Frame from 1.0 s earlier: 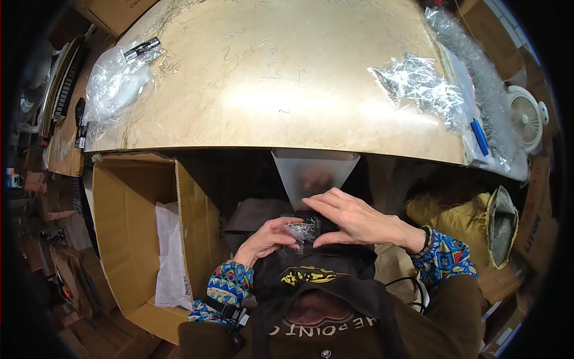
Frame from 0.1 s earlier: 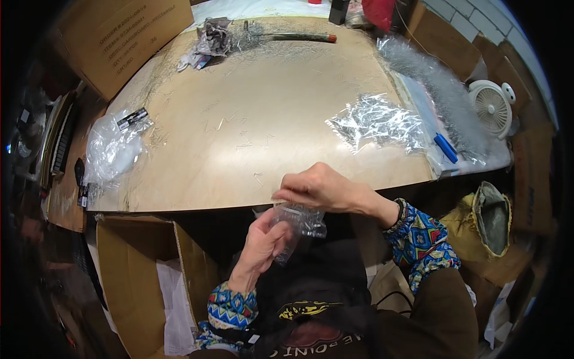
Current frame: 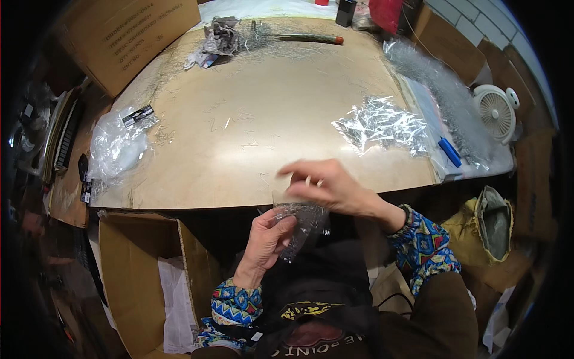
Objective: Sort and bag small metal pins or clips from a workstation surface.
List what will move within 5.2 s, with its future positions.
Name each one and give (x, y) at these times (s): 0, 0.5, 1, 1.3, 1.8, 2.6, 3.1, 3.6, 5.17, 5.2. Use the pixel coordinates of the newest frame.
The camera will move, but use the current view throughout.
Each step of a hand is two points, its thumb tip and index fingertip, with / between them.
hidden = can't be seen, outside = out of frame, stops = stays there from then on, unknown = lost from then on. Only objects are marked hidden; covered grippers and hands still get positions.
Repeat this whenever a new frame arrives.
small clear bag filled with metal pins: (300, 218) (284, 199) (317, 155) (354, 122) (354, 107) hidden hidden hidden hidden hidden
small clear plastic bag: hidden (279, 233) (255, 223) (274, 230) (312, 222) (293, 266) (284, 269) (297, 280) (294, 273) (294, 273)
left hand: (291, 215)/(296, 207) (271, 212)/(279, 200) (245, 217)/(270, 214) (264, 221)/(286, 218) (289, 199)/(304, 195) (288, 245)/(288, 244) (279, 253)/(277, 249) (280, 270)/(279, 275) (279, 254)/(282, 252) (279, 253)/(282, 252)
right hand: (289, 191)/(288, 182) (305, 231)/(290, 176) (319, 138)/(322, 134) (355, 99)/(364, 102) (328, 138)/(330, 128) (289, 235)/(284, 227) (292, 248)/(284, 231) (315, 267)/(313, 265) (277, 114)/(275, 99) (271, 118)/(269, 101)

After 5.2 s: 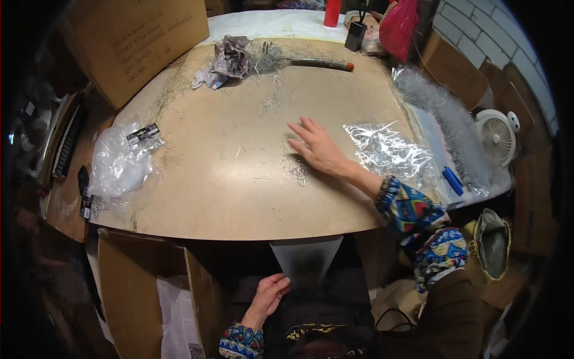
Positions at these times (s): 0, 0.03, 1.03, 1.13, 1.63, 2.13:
bunch of small metal pins: (295, 167) (292, 168) (286, 237) (305, 275) (299, 283) (306, 299)
left hand: (286, 279)/(289, 277) (286, 278)/(289, 277) (299, 292)/(304, 288) (299, 290)/(303, 286) (305, 291)/(307, 278) (305, 305)/(313, 287)
right hand: (290, 142)/(289, 125) (284, 145)/(283, 126) (292, 243)/(291, 218) (305, 251)/(297, 231) (303, 278)/(302, 271) (321, 267)/(320, 257)

